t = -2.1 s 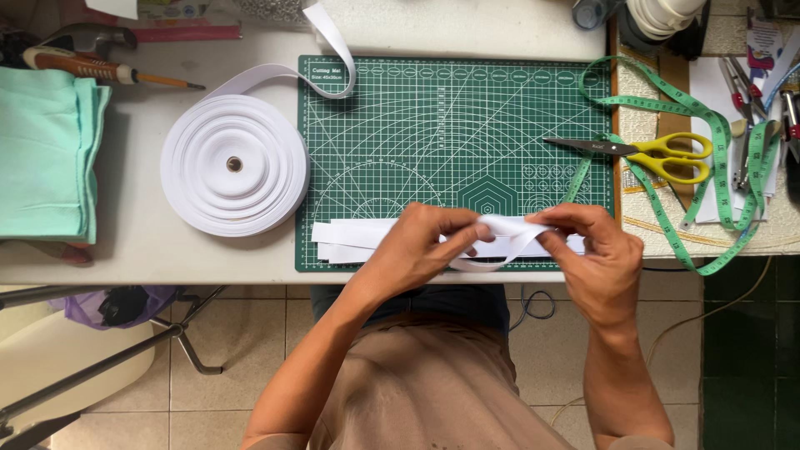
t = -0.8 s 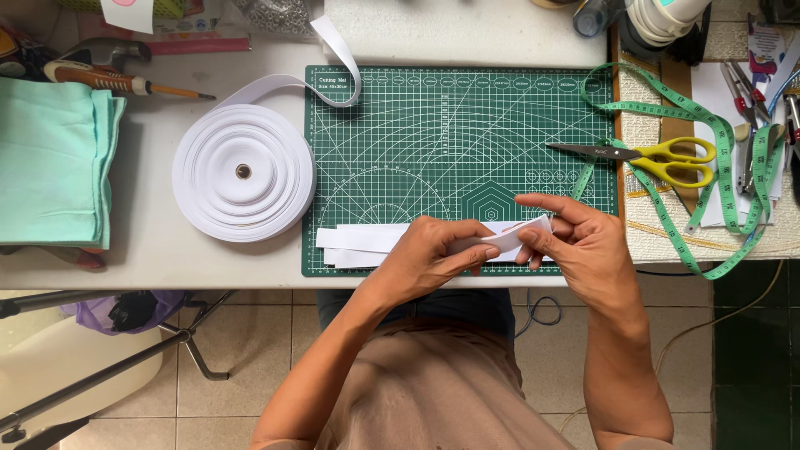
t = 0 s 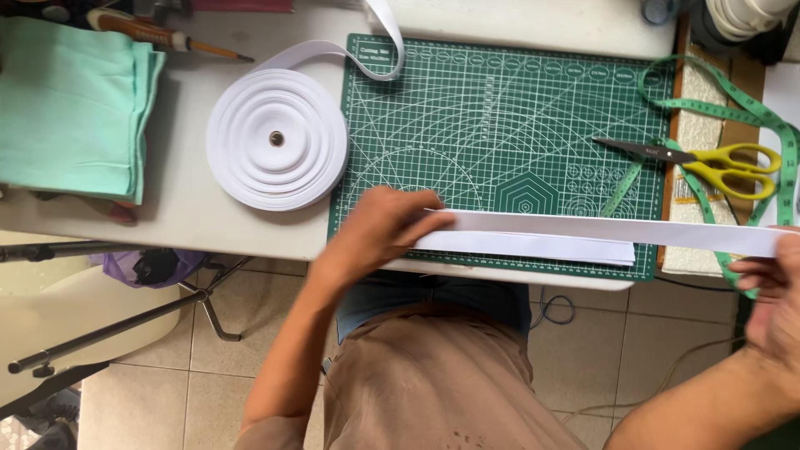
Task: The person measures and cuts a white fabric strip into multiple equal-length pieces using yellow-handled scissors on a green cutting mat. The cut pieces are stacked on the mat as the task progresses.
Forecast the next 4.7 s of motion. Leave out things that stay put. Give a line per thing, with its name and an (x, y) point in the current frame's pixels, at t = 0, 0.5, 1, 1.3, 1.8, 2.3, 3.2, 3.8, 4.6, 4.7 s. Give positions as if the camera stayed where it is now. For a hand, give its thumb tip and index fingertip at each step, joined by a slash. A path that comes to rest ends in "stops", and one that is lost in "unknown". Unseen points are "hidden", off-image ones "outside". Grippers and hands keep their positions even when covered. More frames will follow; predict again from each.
stack of white fabric strips: (500, 245) (500, 245) (500, 245) (500, 245) (500, 245) (500, 245) (500, 245) (507, 245) (506, 215) (506, 212)
white fabric strip: (600, 229) (503, 247) (495, 244) (491, 243) (493, 244) (493, 244) (493, 244) hidden hidden hidden
left hand: (449, 220)/(439, 223) (385, 235)/(384, 227) (403, 253)/(404, 222) (403, 250)/(401, 225) (379, 214)/(387, 189) (379, 216)/(382, 203) (377, 210)/(381, 204) (377, 227)/(375, 216) (355, 205)/(359, 194) (354, 204)/(359, 192)
right hand: (783, 250)/(763, 253) (620, 255)/(625, 248) (566, 270)/(574, 233) (564, 270)/(567, 237) (597, 237)/(596, 213) (597, 240)/(604, 222) (609, 233)/(611, 218) (630, 248)/(627, 235) (575, 230)/(579, 201) (574, 230)/(583, 202)

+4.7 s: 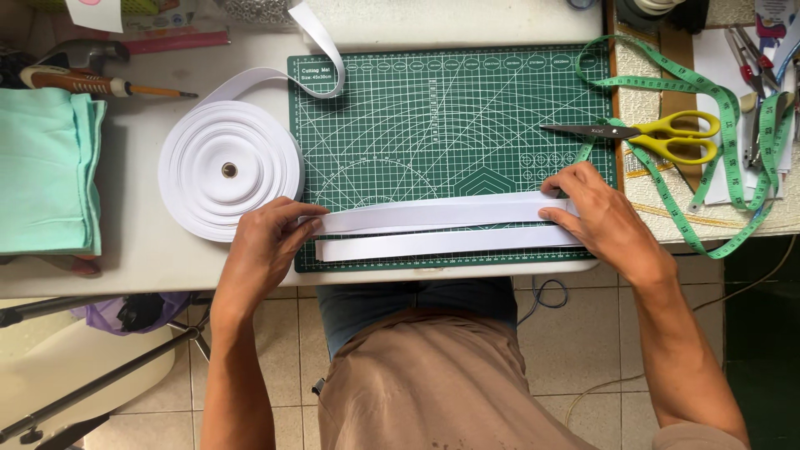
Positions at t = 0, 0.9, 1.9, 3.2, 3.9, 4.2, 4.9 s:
stack of white fabric strips: (442, 215) (472, 236) (452, 237) (463, 242) (453, 244) (452, 246) (457, 237)
left hand: (320, 221)/(324, 209) (334, 239)/(343, 222) (368, 253)/(366, 229) (362, 258)/(352, 228) (358, 261)/(353, 239) (358, 262)/(351, 243) (372, 255)/(371, 242)
right hand: (542, 216)/(547, 188) (601, 228)/(590, 213) (526, 250)/(522, 221) (547, 254)/(554, 226) (549, 254)/(550, 224) (550, 256)/(552, 229) (452, 284)/(453, 199)

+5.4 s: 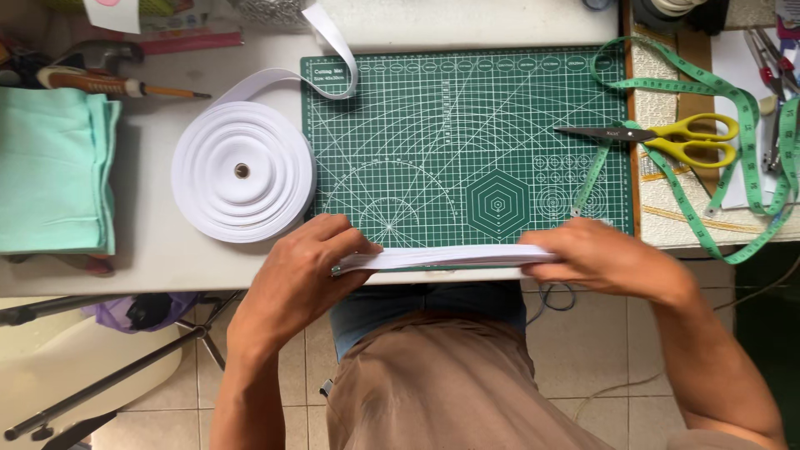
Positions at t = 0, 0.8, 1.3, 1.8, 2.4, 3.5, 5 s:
stack of white fabric strips: (450, 257) (466, 239) (467, 235) (473, 247) stops
left hand: (368, 272)/(371, 249) (363, 258)/(368, 230) (367, 251)/(365, 224) (361, 250)/(364, 235) (362, 263)/(365, 231) (321, 248)/(320, 219) (324, 270)/(320, 220)
right hand: (527, 279)/(531, 269) (575, 251)/(564, 220) (569, 252)/(570, 223) (579, 249)/(576, 237) (570, 256)/(565, 226) (608, 248)/(620, 216) (608, 236)/(628, 208)

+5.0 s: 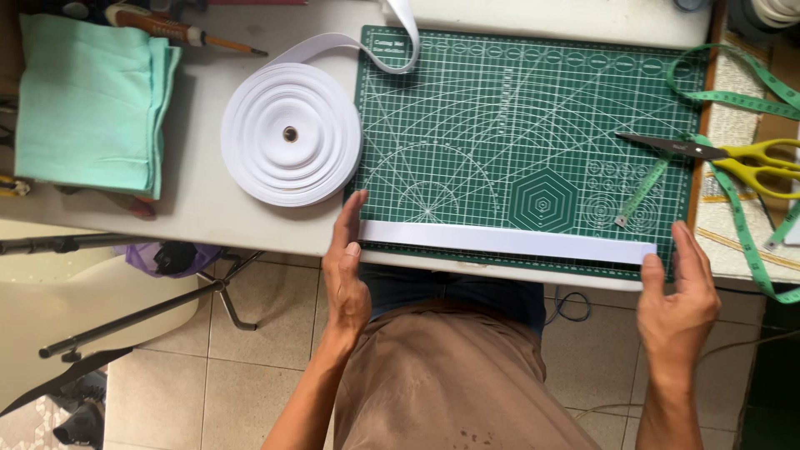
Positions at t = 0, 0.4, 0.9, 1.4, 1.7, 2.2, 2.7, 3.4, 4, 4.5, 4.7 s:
roll of white fabric tape: (290, 134) (290, 134) (290, 134) (294, 133) (298, 135) (298, 132) (290, 131) (278, 154) stops
left hand: (355, 245)/(356, 194) (431, 273)/(423, 220) (406, 153)/(395, 119) (440, 103)/(450, 87) (436, 137)/(456, 121) (452, 127)/(456, 112) (368, 117)/(380, 100) (345, 45)/(343, 45) (342, 32)/(342, 31) (355, 7)/(335, 23) outside/(336, 16)
right hand: (648, 253)/(675, 227) (590, 267)/(601, 232) (616, 228)/(622, 198) (519, 181)/(512, 151) (480, 159)/(478, 101) (476, 137)/(470, 132) (550, 161)/(550, 171) (630, 98)/(636, 83) (571, 113)/(612, 71) (567, 119)/(610, 74) (567, 119)/(611, 72)

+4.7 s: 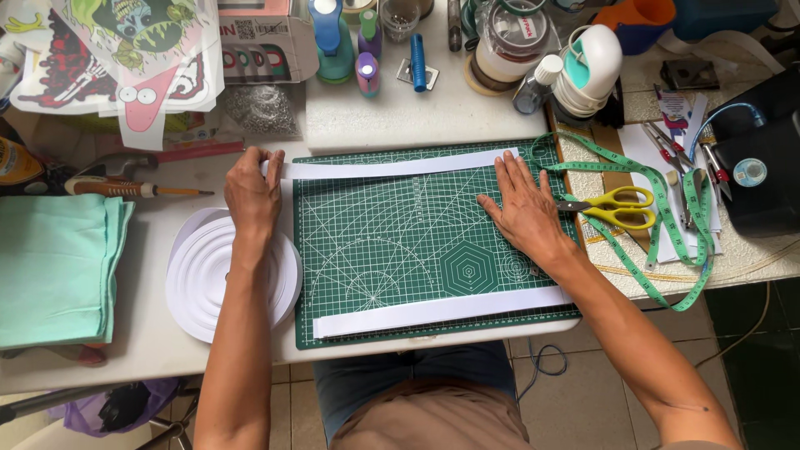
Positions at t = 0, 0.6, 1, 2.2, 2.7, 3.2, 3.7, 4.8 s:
yellow-handled scissors: (592, 206) (592, 206) (592, 206) (592, 206) (592, 206) (592, 206) (585, 206) (429, 287)
left hand: (283, 140)/(271, 153) (293, 159)/(285, 155) (301, 157)/(290, 150) (307, 161)/(299, 157) (308, 156)/(299, 155) (301, 158)/(290, 151) (369, 200)/(369, 200) (382, 207)/(383, 194)
right hand: (478, 197)/(500, 157) (480, 198)/(500, 158) (486, 198)/(504, 156) (487, 195)/(507, 151) (484, 196)/(504, 153) (481, 200)/(497, 157) (620, 214)/(602, 188) (434, 314)/(411, 288)

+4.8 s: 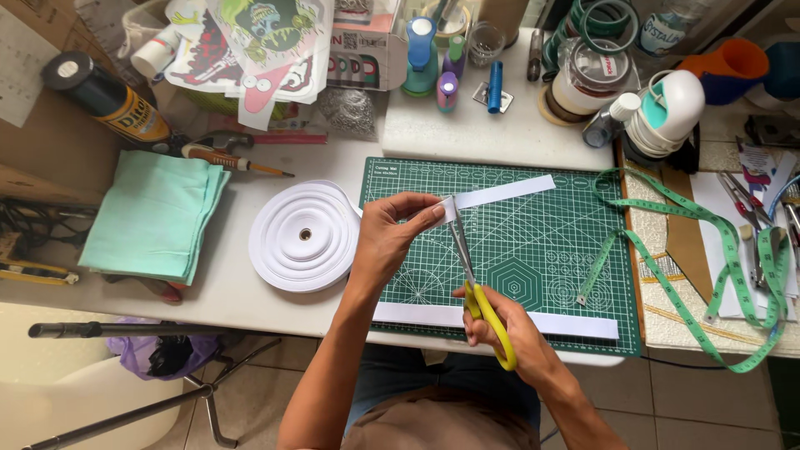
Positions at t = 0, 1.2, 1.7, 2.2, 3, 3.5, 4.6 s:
yellow-handled scissors: (476, 291) (470, 284) (471, 286) (565, 264) (695, 266) (699, 273) (699, 273)
white fabric strip: hidden (490, 193) (478, 194) (478, 194) (474, 202) (476, 254) (489, 321)
left hand: (440, 213)/(443, 201) (439, 221)/(432, 216) (433, 220)/(428, 213) (380, 186)/(376, 182) (417, 230)/(419, 214) (422, 248)/(440, 219) (380, 303)/(376, 277)
right hand: (473, 323)/(452, 297) (453, 315)/(450, 295) (456, 319)/(454, 301) (568, 285)/(580, 258) (693, 282)/(706, 268) (501, 273)/(486, 254) (594, 338)/(595, 310)

